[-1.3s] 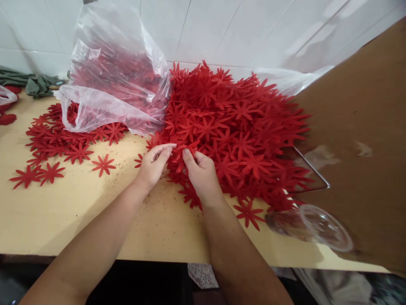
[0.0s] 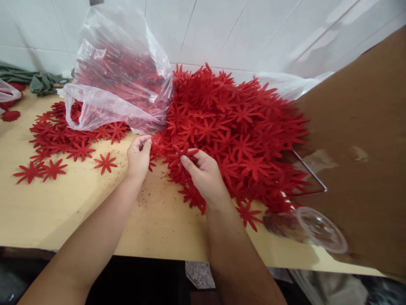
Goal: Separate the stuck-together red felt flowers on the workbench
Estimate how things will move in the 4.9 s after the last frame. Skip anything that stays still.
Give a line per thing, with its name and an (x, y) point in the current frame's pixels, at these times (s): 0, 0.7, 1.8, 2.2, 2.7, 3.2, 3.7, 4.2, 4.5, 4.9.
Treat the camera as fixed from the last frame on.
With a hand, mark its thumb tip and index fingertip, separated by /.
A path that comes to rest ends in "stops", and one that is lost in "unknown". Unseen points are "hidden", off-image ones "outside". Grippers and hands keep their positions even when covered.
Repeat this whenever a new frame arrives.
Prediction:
stack of red felt flowers: (181, 156) (182, 151) (180, 154) (194, 152) (185, 154) (177, 149) (189, 149) (186, 152) (181, 153) (190, 156)
left hand: (152, 141)/(154, 138) (184, 155)/(181, 149) (165, 147)/(164, 148) (163, 145)/(161, 151) (176, 151)/(168, 158) (179, 149)/(166, 159) (176, 147)/(166, 157) (173, 148)/(175, 146) (175, 153)/(176, 153) (162, 148)/(162, 139)
right hand: (178, 156)/(181, 158) (179, 152)/(177, 160) (178, 155)/(178, 155) (190, 150)/(187, 150) (184, 153)/(181, 150) (180, 154)/(180, 149) (191, 149)/(190, 158) (185, 152)/(185, 155) (182, 153)/(184, 152) (188, 152)/(190, 148)

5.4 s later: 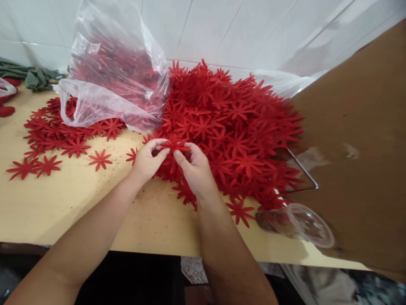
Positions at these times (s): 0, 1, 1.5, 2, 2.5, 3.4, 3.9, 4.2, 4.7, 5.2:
stack of red felt flowers: (174, 146) (180, 146) (180, 151) (200, 151) (170, 149) (174, 149) (178, 146) (186, 142) (178, 146) (181, 145)
left hand: (170, 150)/(170, 143) (174, 152)/(174, 148) (175, 153)/(172, 146) (168, 150)/(163, 153) (168, 153)/(171, 154) (169, 149)/(172, 139) (176, 155)/(174, 138) (183, 157)/(181, 149) (173, 152)/(174, 153) (174, 153)/(177, 151)
right hand: (173, 151)/(175, 147) (182, 145)/(178, 156) (184, 145)/(182, 161) (213, 139)/(200, 155) (170, 155)/(172, 143) (171, 154)/(170, 153) (181, 148)/(182, 150) (186, 145)/(183, 158) (179, 148)/(178, 151) (180, 148)/(181, 149)

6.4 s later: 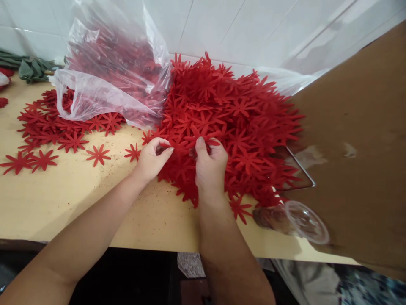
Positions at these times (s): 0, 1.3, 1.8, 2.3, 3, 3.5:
stack of red felt flowers: (202, 144) (175, 146) (185, 145) (189, 142) (202, 134) (201, 132)
left hand: (172, 150)/(170, 147) (172, 144)/(170, 143) (145, 132)/(145, 129) (164, 148)/(162, 130) (169, 145)/(168, 147) (156, 144)/(165, 135)
right hand: (201, 137)/(197, 145) (171, 150)/(167, 150) (180, 145)/(180, 153) (186, 142)/(189, 142) (202, 137)/(202, 158) (192, 140)/(189, 146)

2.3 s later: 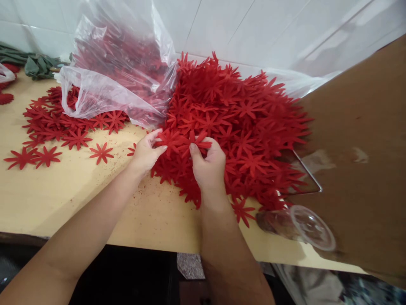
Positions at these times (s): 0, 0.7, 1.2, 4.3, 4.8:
stack of red felt flowers: (194, 142) (208, 134) (207, 132) hidden hidden
left hand: (167, 147)/(166, 129) (173, 144)/(171, 146) (160, 143)/(169, 134) (161, 148)/(169, 145) (156, 147)/(165, 143)
right hand: (191, 142)/(194, 142) (207, 137)/(207, 158) (196, 140)/(193, 146) (176, 110)/(178, 112) (81, 145)/(89, 140)

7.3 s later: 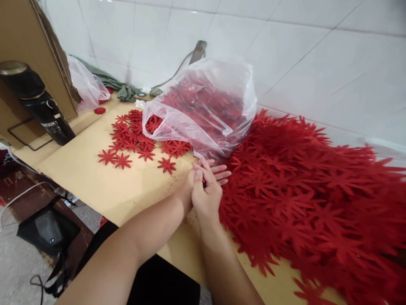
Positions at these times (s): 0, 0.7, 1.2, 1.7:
right hand: (197, 172)/(192, 163) (203, 176)/(197, 169) (210, 167)/(202, 174) (213, 178)/(212, 160)

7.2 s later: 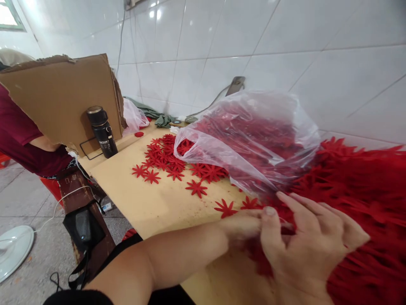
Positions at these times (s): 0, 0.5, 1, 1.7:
right hand: (267, 210)/(277, 194) (190, 225)/(187, 205) (299, 216)/(287, 204) (276, 255)/(280, 255)

